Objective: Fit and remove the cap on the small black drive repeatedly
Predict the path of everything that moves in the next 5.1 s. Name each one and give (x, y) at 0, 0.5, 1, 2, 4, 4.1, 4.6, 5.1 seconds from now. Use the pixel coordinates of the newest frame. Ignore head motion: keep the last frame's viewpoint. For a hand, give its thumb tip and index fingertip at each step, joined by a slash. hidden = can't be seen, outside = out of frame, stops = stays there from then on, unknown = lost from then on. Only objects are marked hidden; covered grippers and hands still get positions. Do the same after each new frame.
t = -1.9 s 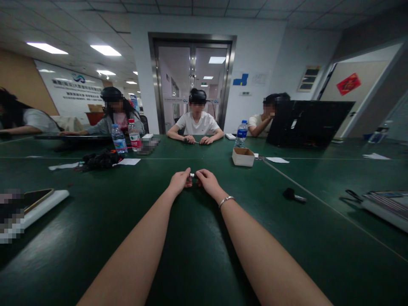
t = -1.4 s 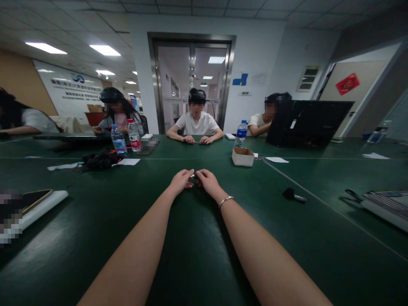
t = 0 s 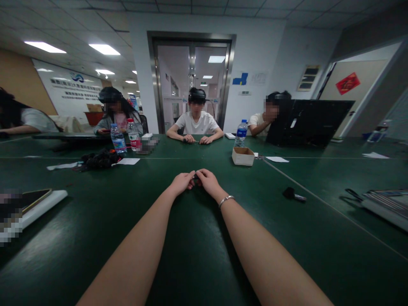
small black brush-like piece with silver end: (194, 178) (194, 179) (195, 178) (194, 178) hidden hidden hidden (62, 204)
small black brush-like piece with silver end: (293, 195) (293, 195) (293, 195) (293, 195) (231, 182) (219, 180) (203, 176) (205, 177)
left hand: (196, 171)/(194, 180) (196, 171)/(194, 180) (196, 171)/(194, 180) (194, 170)/(194, 180) (77, 196)/(72, 206) (77, 196)/(74, 205) (74, 198)/(70, 201) (138, 188)/(141, 178)
right hand: (196, 172)/(195, 175) (197, 172)/(195, 174) (196, 172)/(195, 175) (197, 172)/(195, 175) (232, 185)/(228, 180) (218, 183)/(216, 177) (195, 176)/(196, 176) (204, 169)/(205, 168)

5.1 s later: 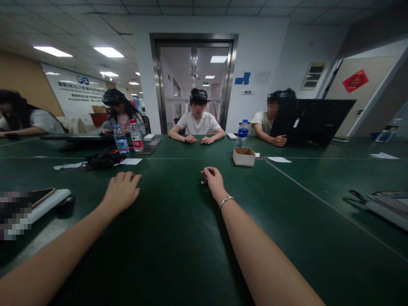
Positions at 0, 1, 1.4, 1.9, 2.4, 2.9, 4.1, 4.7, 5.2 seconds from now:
left hand: (139, 188)/(142, 178) (196, 176)/(196, 175) (196, 175)/(197, 174) (194, 172)/(194, 174) (194, 172)/(194, 177) (194, 171)/(193, 179) (195, 170)/(193, 181) (198, 176)/(196, 175) (197, 173)/(194, 182)
right hand: (204, 169)/(205, 169) (200, 181)/(198, 172) (201, 179)/(201, 171) (203, 176)/(202, 171) (203, 177)/(202, 170) (203, 177)/(203, 171) (203, 177)/(203, 171) (204, 172)/(204, 173) (202, 174)/(202, 174)

